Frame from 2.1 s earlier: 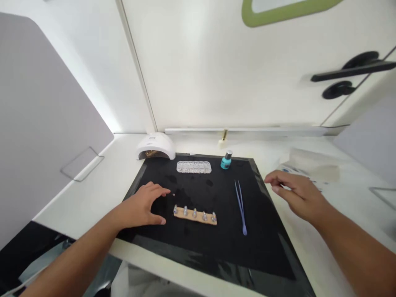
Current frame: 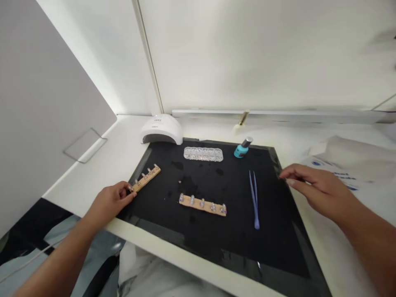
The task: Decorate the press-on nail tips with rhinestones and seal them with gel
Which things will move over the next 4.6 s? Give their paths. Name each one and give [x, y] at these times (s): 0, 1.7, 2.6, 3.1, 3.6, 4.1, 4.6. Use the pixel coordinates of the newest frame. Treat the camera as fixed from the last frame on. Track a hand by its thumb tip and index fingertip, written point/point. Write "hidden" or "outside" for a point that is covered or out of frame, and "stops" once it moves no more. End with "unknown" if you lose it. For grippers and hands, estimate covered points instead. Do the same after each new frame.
wooden nail tip holder strip: [202, 205] [172, 195] [156, 144] hidden hidden hidden hidden
left hand: [135, 191]/[131, 191] [151, 204]/[153, 197] [148, 149]/[146, 146] unknown

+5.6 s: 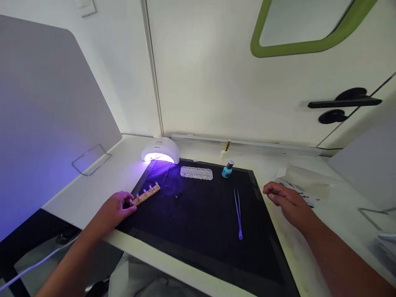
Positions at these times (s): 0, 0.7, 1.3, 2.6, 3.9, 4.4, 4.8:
wooden nail tip holder strip: [145, 196] [204, 208] [208, 214] stops
clear plastic rhinestone box: [196, 172] [196, 172] [196, 172] [196, 172] [204, 191] [204, 193] [206, 194]
left hand: [136, 205]/[135, 201] [184, 212]/[186, 206] [157, 171]/[156, 165] [175, 177]/[158, 179] [197, 197]/[203, 184] [204, 201]/[204, 196] [203, 199]/[202, 197]
right hand: [267, 193]/[266, 194] [265, 193]/[264, 197] [265, 193]/[265, 195] [271, 196]/[270, 199] [265, 201]/[263, 204] [247, 216]/[237, 216] [247, 223]/[235, 224]

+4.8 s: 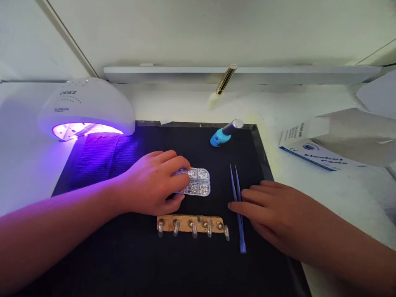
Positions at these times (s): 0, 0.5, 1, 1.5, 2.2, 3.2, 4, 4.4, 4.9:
blue tweezers: [238, 210] [239, 211] [330, 187] hidden [223, 188] [215, 199] [211, 197] [212, 197] [214, 185]
left hand: [182, 188]/[181, 184] [184, 188]/[181, 188] [183, 176]/[186, 182] stops
right hand: [248, 208]/[230, 210] [256, 207]/[240, 216] [325, 189]/[321, 187] [294, 209]/[270, 199] [204, 201]/[192, 200] [198, 199]/[196, 203] [195, 201]/[193, 204] [197, 201]/[194, 205] [203, 197]/[198, 199]

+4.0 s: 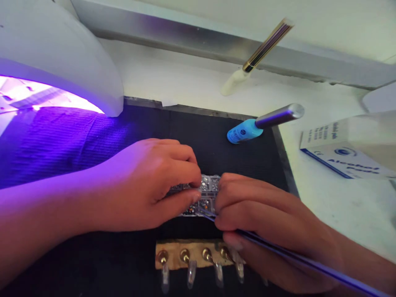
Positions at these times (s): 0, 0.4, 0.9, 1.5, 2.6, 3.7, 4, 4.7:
clear plastic rhinestone box: [195, 195] [195, 195] [195, 195] [195, 195] [188, 196] [185, 202] stops
blue tweezers: [297, 258] [296, 258] [307, 233] [301, 261] hidden hidden hidden hidden
left hand: [198, 188]/[196, 196] [200, 187]/[197, 194] [199, 187]/[196, 195] [200, 187]/[197, 194] [190, 215]/[190, 208] [189, 289]/[228, 295] [190, 288]/[222, 287] [194, 290]/[223, 292]
right hand: [221, 229]/[217, 233] [223, 229]/[218, 234] [235, 223]/[229, 230] [221, 225]/[219, 232] unknown

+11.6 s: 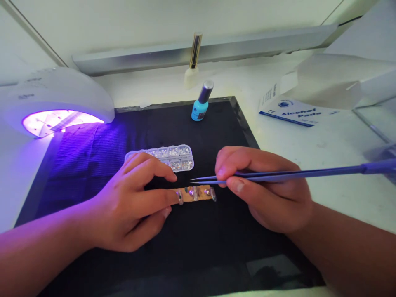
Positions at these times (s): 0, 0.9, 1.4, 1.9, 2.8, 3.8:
blue tweezers: [295, 174] [296, 174] [290, 209] [287, 209] [287, 210] [268, 163]
left hand: [164, 200]/[179, 200] [163, 198]/[179, 199] [165, 191]/[171, 188] [163, 190]/[171, 187] [164, 193]/[171, 188] [154, 163]/[158, 160]
right hand: [224, 177]/[223, 185] [224, 177]/[224, 185] [213, 203]/[208, 208] [214, 203]/[208, 208] [215, 203]/[210, 211] [210, 162]/[208, 168]

